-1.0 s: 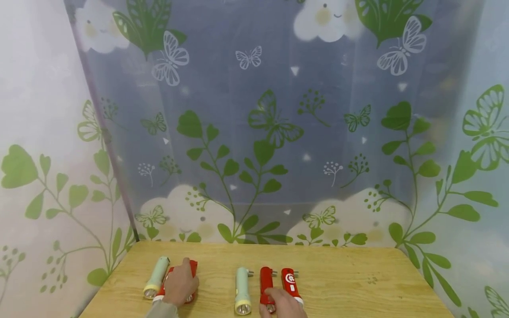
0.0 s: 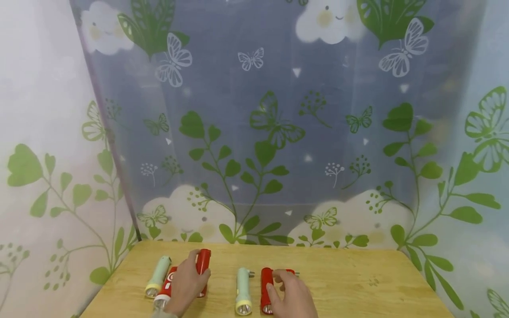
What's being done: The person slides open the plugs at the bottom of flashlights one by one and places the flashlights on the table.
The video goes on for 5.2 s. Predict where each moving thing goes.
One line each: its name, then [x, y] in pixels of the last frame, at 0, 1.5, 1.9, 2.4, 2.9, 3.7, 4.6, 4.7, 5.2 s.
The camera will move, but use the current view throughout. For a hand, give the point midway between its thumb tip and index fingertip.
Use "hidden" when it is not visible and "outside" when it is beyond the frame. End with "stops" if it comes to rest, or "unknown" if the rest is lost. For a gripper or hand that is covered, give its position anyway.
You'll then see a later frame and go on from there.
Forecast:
plain red flashlight: [202, 270] [247, 277] [253, 282] [258, 285] stops
left hand: [207, 255] [250, 259] [257, 264] [261, 267] stops
right hand: [268, 274] [261, 248] [258, 250] [256, 253] [255, 256] [254, 258] stops

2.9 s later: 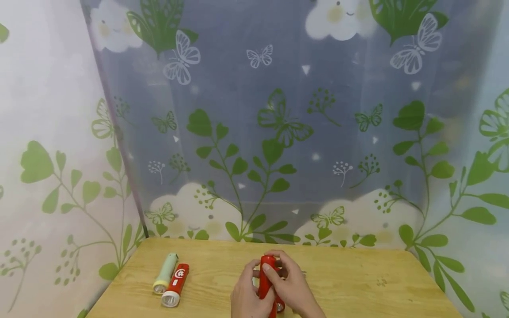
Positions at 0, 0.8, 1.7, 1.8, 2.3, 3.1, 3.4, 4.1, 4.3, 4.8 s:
plain red flashlight: [266, 284] [266, 286] [266, 287] [266, 286] [266, 287] [265, 287] [266, 285] [256, 279] [250, 278] [236, 271]
left hand: [269, 267] [268, 267] [268, 268] [269, 268] [269, 268] [268, 268] [267, 266] [257, 255] [250, 251] [238, 249]
right hand: [263, 254] [262, 256] [263, 257] [264, 257] [265, 258] [264, 258] [265, 255] [262, 250] [261, 253] [246, 277]

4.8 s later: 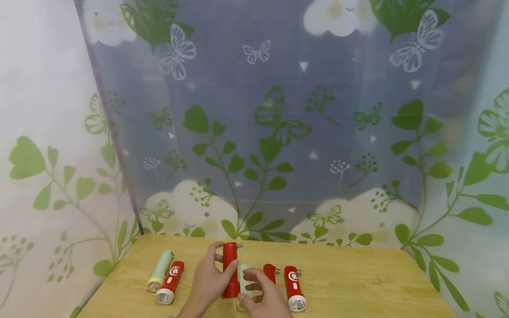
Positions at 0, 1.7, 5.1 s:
plain red flashlight: [231, 269] [216, 279] [222, 282]
left hand: [234, 248] [219, 258] [225, 262]
right hand: [241, 276] [215, 296] unknown

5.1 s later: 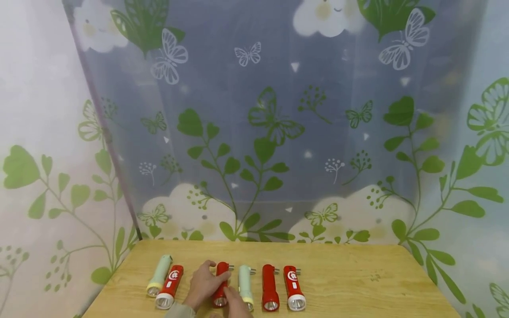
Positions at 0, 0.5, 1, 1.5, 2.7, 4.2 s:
red flashlight with white logo and white head: [171, 286] [171, 286] [171, 286] [171, 286] [177, 287] [184, 283]
left hand: [224, 264] [219, 254] [201, 254] [184, 258] [183, 270] [188, 264]

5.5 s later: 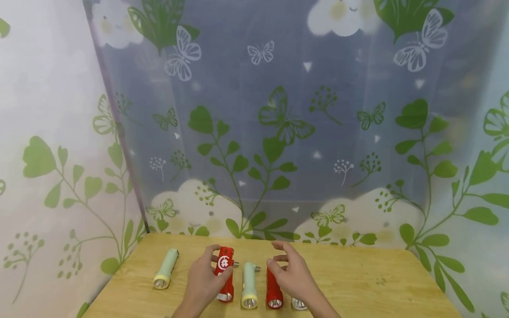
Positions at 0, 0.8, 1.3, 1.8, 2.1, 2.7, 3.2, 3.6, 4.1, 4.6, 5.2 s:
red flashlight with white logo and white head: [224, 272] [245, 279] [251, 284] stops
left hand: [229, 253] [250, 258] [256, 260] stops
right hand: [267, 247] [256, 246] [251, 250] [250, 254] stops

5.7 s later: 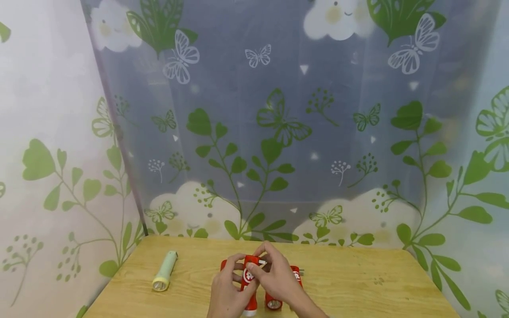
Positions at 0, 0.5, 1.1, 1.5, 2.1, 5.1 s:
red flashlight with white logo and white head: [250, 284] [249, 285] [245, 285] [238, 280] [228, 278] [201, 280]
left hand: [254, 260] [254, 261] [249, 260] [242, 257] [231, 256] [205, 261]
right hand: [251, 256] [251, 257] [247, 250] [251, 255] [241, 281] [202, 298]

